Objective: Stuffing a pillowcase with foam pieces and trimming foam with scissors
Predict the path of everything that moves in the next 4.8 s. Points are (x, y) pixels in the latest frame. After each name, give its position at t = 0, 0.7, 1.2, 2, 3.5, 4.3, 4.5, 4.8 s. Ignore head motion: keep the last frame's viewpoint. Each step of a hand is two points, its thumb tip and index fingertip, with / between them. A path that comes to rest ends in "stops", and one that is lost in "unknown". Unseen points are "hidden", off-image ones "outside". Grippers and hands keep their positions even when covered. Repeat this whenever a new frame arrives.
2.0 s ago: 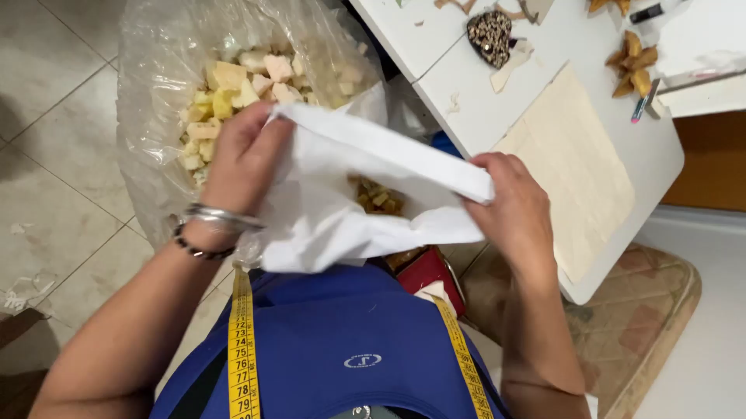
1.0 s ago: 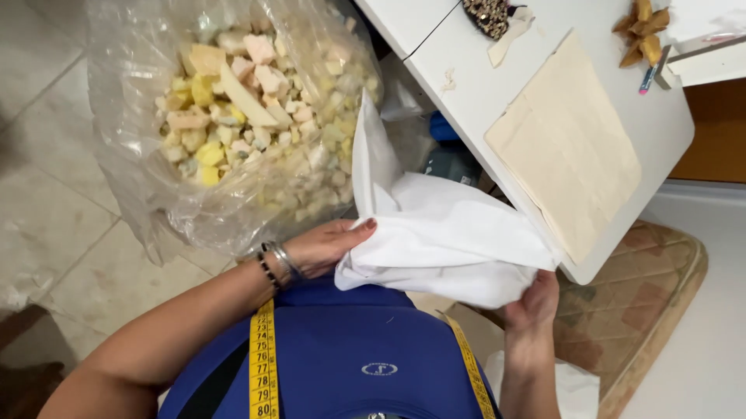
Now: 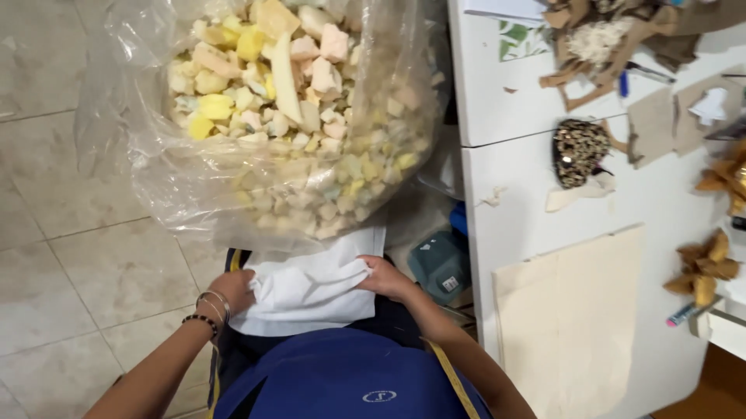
white fabric pillowcase: (312, 285) (327, 251) (310, 280) (320, 292) (327, 276) (323, 255) (315, 267) (308, 284)
left hand: (254, 296)/(251, 285) (267, 262)/(272, 250) (227, 268)/(247, 249) (262, 321)/(276, 287) (313, 294)/(318, 295) (290, 239)/(287, 239) (271, 263)/(266, 270) (265, 288)/(263, 294)
right hand: (346, 287)/(346, 270) (394, 238)/(392, 232) (373, 290)/(371, 281) (412, 286)/(394, 264) (355, 260)/(357, 258) (357, 281)/(378, 274) (365, 274)/(384, 272) (357, 280)/(361, 262)

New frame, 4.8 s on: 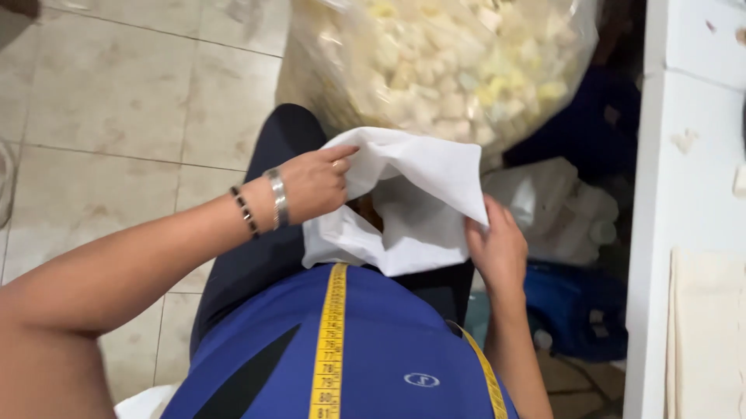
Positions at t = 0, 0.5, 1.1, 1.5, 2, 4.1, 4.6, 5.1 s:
white fabric pillowcase: (402, 200) (411, 208) (382, 204) (375, 202) (376, 187) (355, 168) stops
long cream foam slab: hidden hidden hidden hidden hidden hidden (390, 178) (407, 122)
left hand: (344, 183)/(336, 192) (383, 261)/(375, 254) (348, 220)/(340, 203) (351, 241)/(332, 219) (379, 249)/(367, 239) unknown
right hand: (471, 217)/(480, 196) (481, 182)/(483, 172) (490, 228)/(492, 203) (464, 235)/(467, 217) (421, 218)/(434, 176) outside outside unknown

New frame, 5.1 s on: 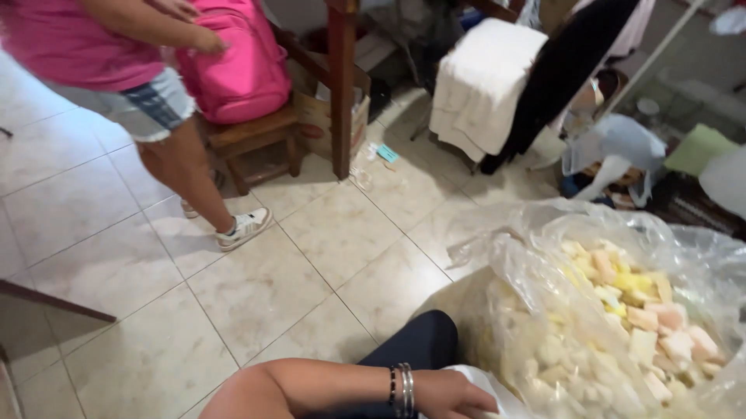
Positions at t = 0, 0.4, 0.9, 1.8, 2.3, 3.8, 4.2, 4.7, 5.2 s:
blue-handled scissors: outside (632, 365) (535, 397) outside outside outside outside outside outside
long cream foam slab: (519, 407) (534, 381) (542, 413) outside outside outside stops
left hand: outside/(494, 414) (512, 408)/(529, 395) outside outside outside outside outside outside outside

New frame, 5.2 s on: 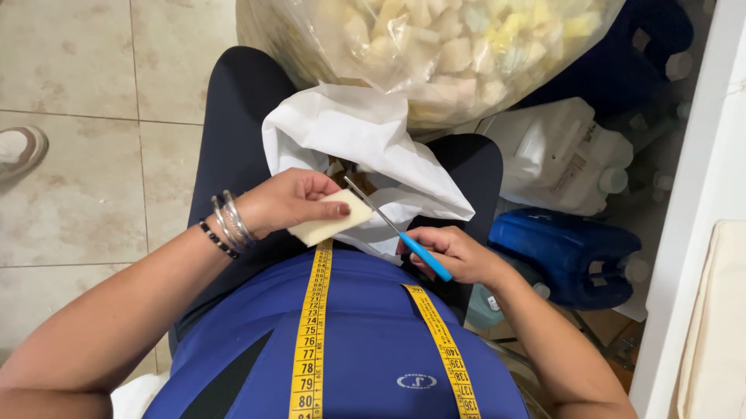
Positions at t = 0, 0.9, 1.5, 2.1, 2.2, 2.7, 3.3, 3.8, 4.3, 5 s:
long cream foam slab: (333, 216) (329, 208) (328, 203) (332, 204) (336, 202) (345, 199) (330, 195) (339, 202) (333, 185) (338, 195)
left hand: (349, 211)/(346, 207) (345, 212)/(344, 199) (339, 212)/(342, 199) (346, 208)/(342, 204) (345, 206)/(344, 202) (356, 200)/(354, 199) (343, 211)/(342, 200) (354, 217)/(344, 212) (333, 192)/(329, 186) (336, 208)/(337, 181)
right hand: (411, 260)/(396, 255) (398, 255)/(388, 255) (413, 252)/(400, 255) (404, 254)/(389, 258) (408, 249)/(389, 257) (394, 254)/(380, 250) (409, 253)/(391, 252) (399, 260)/(387, 256) (409, 255)/(387, 255) (410, 258)/(395, 255)

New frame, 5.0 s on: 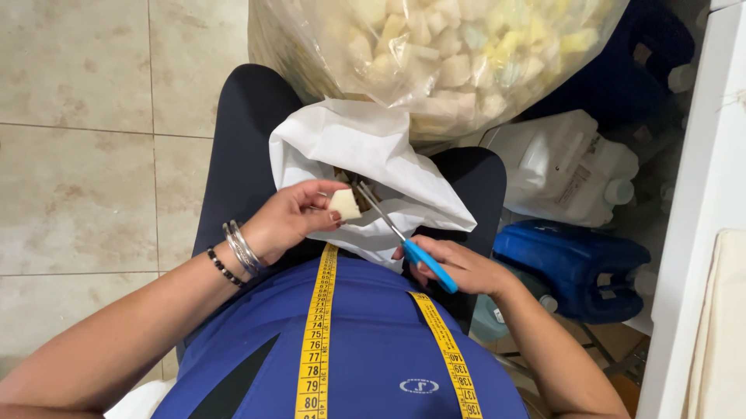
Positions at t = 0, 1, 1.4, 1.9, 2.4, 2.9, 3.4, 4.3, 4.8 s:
blue-handled scissors: (406, 242) (484, 232) (518, 206) (446, 231) (391, 253) (389, 250) (405, 244) (388, 244) (466, 246)
small cream foam piece: hidden outside (476, 3) (411, 148) (356, 215) (355, 214) (345, 207) (352, 211) hidden
left hand: (342, 217)/(342, 191) (430, 96)/(415, 102) outside (393, 160)/(387, 143) (353, 223)/(339, 210) (348, 223)/(344, 215) (337, 211)/(337, 195) (347, 226)/(323, 205) (382, 183)/(359, 183)
right hand: (414, 265)/(399, 263) (495, 262)/(455, 237) (536, 236)/(477, 212) (452, 267)/(432, 230) (399, 273)/(387, 257) (397, 270)/(386, 270) (414, 262)/(399, 264) (395, 266)/(396, 274) (494, 277)/(441, 273)

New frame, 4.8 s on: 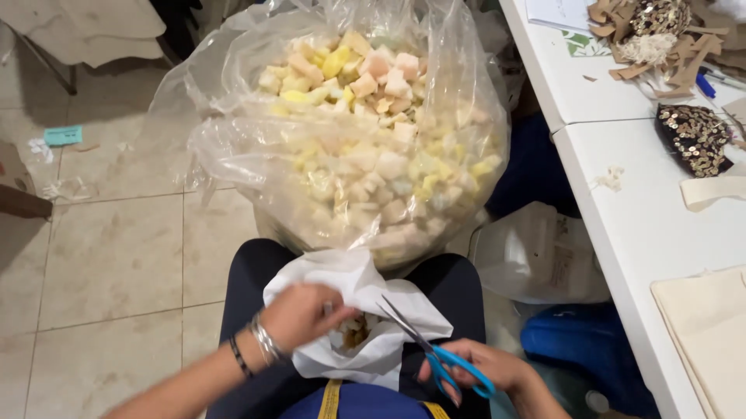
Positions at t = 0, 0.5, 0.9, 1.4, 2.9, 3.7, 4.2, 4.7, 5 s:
blue-handled scissors: (430, 348) (445, 304) (438, 295) (405, 286) (370, 370) (469, 310) (458, 301) (378, 362) (367, 371)
oblong peach foam piece: (305, 66) (313, 67) (341, 115) (348, 321) (343, 336) hidden hidden hidden hidden
pale pink foam chunk: (364, 85) (364, 85) (364, 85) (364, 85) (364, 85) (364, 85) (364, 95) (329, 322) (330, 342)
left hand: (351, 307)/(333, 312) (294, 82)/(303, 78) (314, 137)/(331, 122) (341, 345)/(344, 314) (340, 353)/(343, 358) (374, 130)/(376, 136) (387, 105)/(383, 101) (332, 337)/(323, 323) (335, 354)/(328, 343)
right hand: (454, 371)/(421, 380) (462, 326)/(420, 327) (442, 316)/(413, 299) (363, 317)/(380, 292) (379, 394)/(370, 390) (483, 337)/(442, 328) (475, 320)/(428, 315) (387, 385)/(373, 374) (373, 393)/(363, 382)

